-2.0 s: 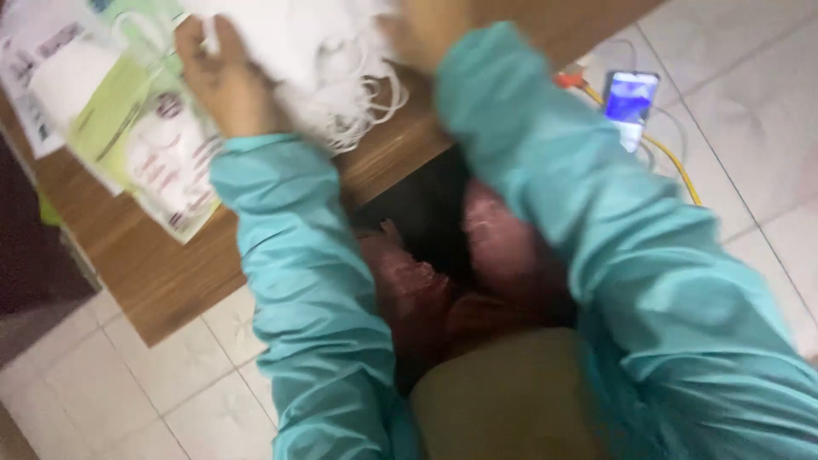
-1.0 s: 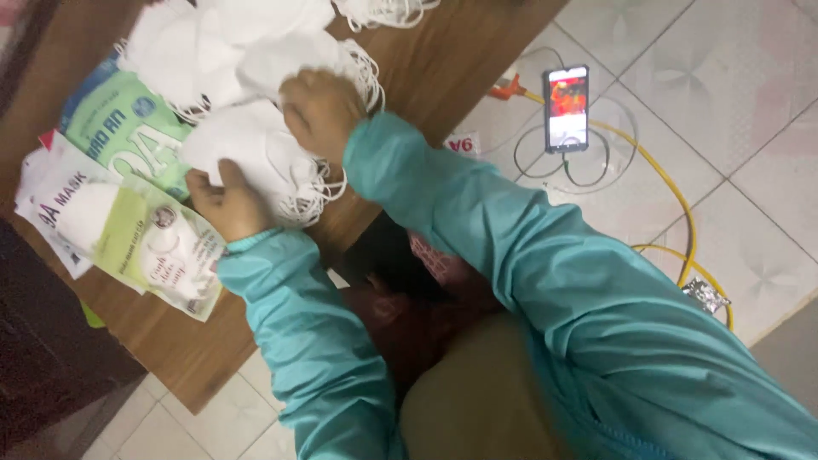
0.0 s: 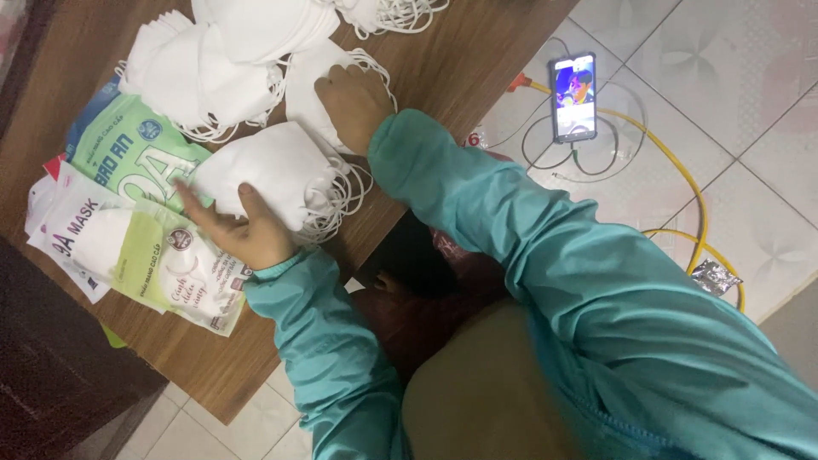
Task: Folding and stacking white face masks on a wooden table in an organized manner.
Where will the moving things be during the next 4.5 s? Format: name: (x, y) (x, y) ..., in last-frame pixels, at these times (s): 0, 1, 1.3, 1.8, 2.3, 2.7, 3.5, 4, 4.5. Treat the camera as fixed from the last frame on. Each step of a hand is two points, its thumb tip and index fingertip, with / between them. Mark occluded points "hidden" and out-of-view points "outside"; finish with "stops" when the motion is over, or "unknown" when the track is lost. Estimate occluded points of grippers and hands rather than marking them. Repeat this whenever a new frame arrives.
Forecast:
white face mask: (313, 79) (271, 156) (276, 164) (275, 167) hidden hidden hidden hidden hidden
white face mask: hidden (314, 90) (314, 90) (311, 97) (266, 117) (271, 169) (270, 176) hidden hidden
white face mask: hidden hidden hidden hidden hidden (327, 81) (306, 86) (265, 152) (246, 163)
left hand: (242, 188)/(176, 184) (261, 176)/(254, 170) (237, 187)/(225, 177) (241, 190)/(208, 173) (235, 185)/(230, 173) (246, 172)/(253, 174) (234, 190)/(232, 192) (238, 188)/(234, 169) (230, 190)/(212, 179)
right hand: (351, 106)/(334, 105) (291, 171)/(281, 162) (317, 101)/(313, 94) (350, 87)/(337, 85) (300, 97)/(298, 90) (284, 145)/(281, 137) (331, 65)/(326, 50) (289, 125)/(295, 123) (294, 105)/(299, 95)

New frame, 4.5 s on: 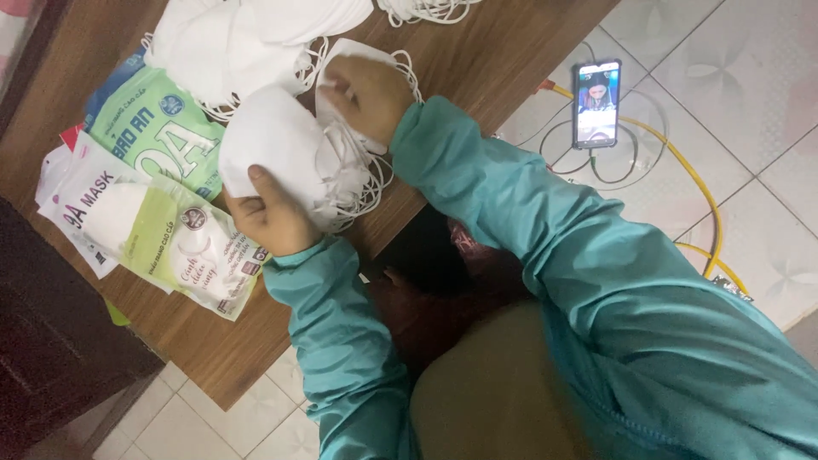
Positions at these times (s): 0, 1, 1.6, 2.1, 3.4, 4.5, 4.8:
white face mask: (271, 143) (290, 154) hidden hidden hidden hidden hidden
white face mask: (348, 70) (307, 59) (282, 150) (293, 159) hidden hidden hidden
white face mask: hidden hidden hidden (344, 89) (289, 158) (306, 154) (306, 154)
white face mask: hidden hidden hidden hidden (361, 80) (344, 75) (330, 56)
left hand: (253, 170)/(235, 158) (258, 167)/(246, 152) (259, 169)/(189, 174) (250, 172)/(233, 153) (259, 165)/(245, 168) (283, 169)/(278, 153) (277, 162)/(275, 151)
right hand: (322, 89)/(327, 79) (338, 43)/(345, 38) (307, 105)/(319, 89) (365, 73)/(360, 58) (305, 148)/(312, 130) (364, 40)/(360, 40) (371, 5)/(375, 14)

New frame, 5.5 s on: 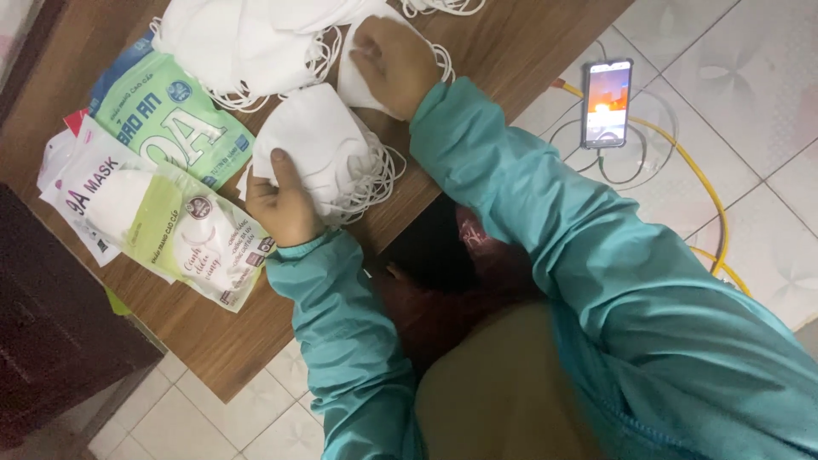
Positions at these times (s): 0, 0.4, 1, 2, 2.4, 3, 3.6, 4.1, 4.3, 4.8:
white face mask: (364, 70) (364, 68) (350, 52) (309, 134) (300, 132) hidden hidden hidden hidden hidden
white face mask: hidden hidden hidden (366, 78) (363, 80) (313, 90) (307, 120) (335, 146) (334, 146) (335, 123)
left hand: (275, 152)/(273, 141) (279, 152)/(272, 155) (284, 158)/(276, 144) (269, 154)/(273, 143) (265, 157)/(267, 152) (257, 158)/(249, 142) (262, 156)/(258, 138) (298, 149)/(300, 129) (282, 151)/(286, 133) (287, 148)/(282, 131)
right hand: (353, 50)/(363, 49) (381, 58)/(389, 11) (380, 28)/(371, 19) (376, 64)/(377, 43) (388, 60)/(388, 51) (350, 44)/(354, 36) (331, 86)/(334, 77) (315, 122)/(315, 104) (317, 107)/(319, 97) (358, 55)/(358, 48)

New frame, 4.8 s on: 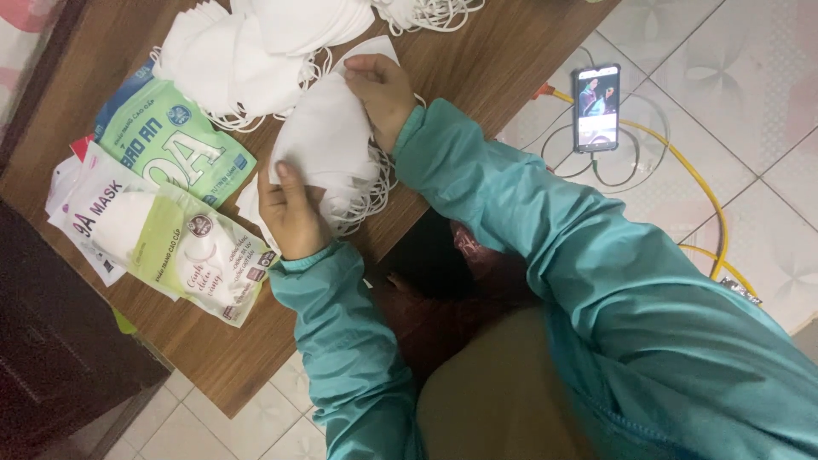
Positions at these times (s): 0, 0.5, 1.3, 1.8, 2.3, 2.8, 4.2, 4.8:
stack of white face masks: (326, 172) (326, 172) (326, 172) (326, 172) (326, 172) (229, 176) (294, 158) (209, 180)
white face mask: (326, 138) (321, 145) (287, 145) (287, 145) hidden hidden hidden hidden
white face mask: (371, 54) (371, 54) (353, 82) (340, 52) (283, 152) hidden hidden hidden
left hand: (279, 164)/(275, 148) (290, 164)/(272, 146) (260, 172)/(218, 158) (249, 177)/(230, 159) (261, 169)/(250, 160) (203, 205)/(136, 231) (280, 162)/(256, 149) (190, 206)/(165, 199)
right hand: (346, 72)/(346, 66) (317, 88)/(322, 93) (372, 55)/(369, 30) (364, 26)/(369, 5) (306, 132)/(300, 120) (320, 186)/(308, 131) (307, 138)/(304, 131) (314, 172)/(300, 105)

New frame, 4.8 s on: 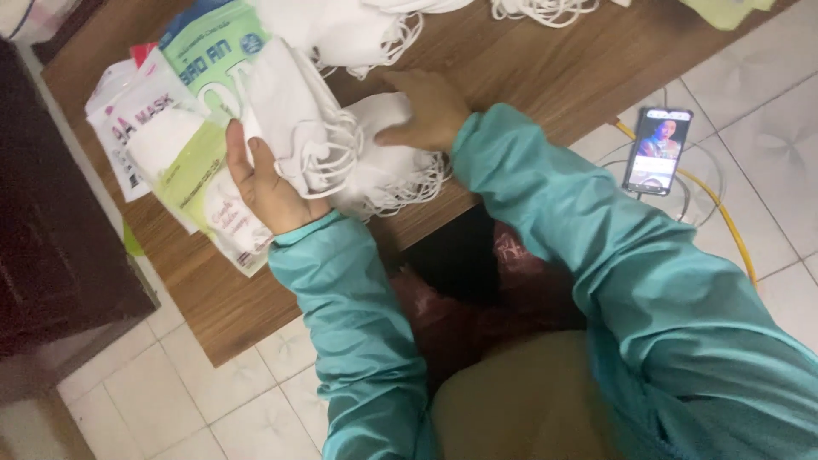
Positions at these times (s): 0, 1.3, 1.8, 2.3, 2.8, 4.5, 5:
stack of white face masks: (291, 115) (362, 121) (292, 110) (297, 106) (212, 125) hidden hidden
pile of white face masks: (390, 160) (390, 160) (390, 160) (390, 160) (370, 137) (418, 99) (418, 99)
left hand: (255, 140)/(231, 126) (287, 123)/(271, 104) (239, 125)/(218, 105) (263, 122)/(237, 106) (192, 160)/(165, 155) (311, 101)/(307, 88) (306, 102)/(310, 98)
right hand: (377, 141)/(380, 71) (340, 90)/(342, 71) (361, 142)/(344, 91) (371, 90)/(370, 60) (358, 216)/(314, 179) (385, 44)/(375, 38) (352, 85)/(348, 86)

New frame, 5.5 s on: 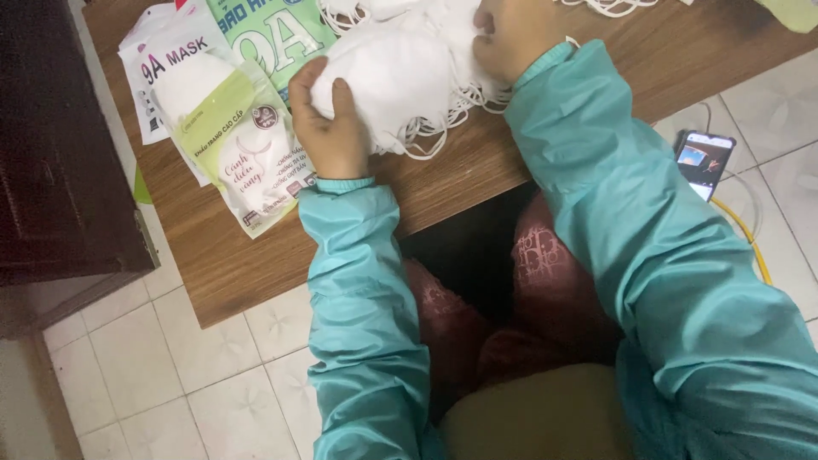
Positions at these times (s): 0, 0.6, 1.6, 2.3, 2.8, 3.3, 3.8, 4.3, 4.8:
white face mask: (383, 79) (389, 72) (347, 118) hidden hidden hidden hidden hidden hidden
white face mask: hidden hidden (423, 45) (388, 71) (361, 80) (390, 64) (384, 71) (382, 95) (370, 87)
left hand: (337, 84)/(317, 59) (362, 70)/(358, 69) (304, 107)/(302, 106) (357, 79)/(362, 78) (328, 72)/(327, 67) (348, 79)/(352, 75) (354, 77)/(359, 97) (345, 95)/(339, 125) (315, 84)/(322, 107)
right hand: (488, 35)/(482, 23) (388, 105)/(378, 93) (457, 7)/(466, 9) (378, 122)/(375, 95) (473, 33)/(477, 22) (384, 85)/(379, 68) (375, 73)/(376, 33) (367, 102)/(383, 23) (385, 83)/(417, 53)

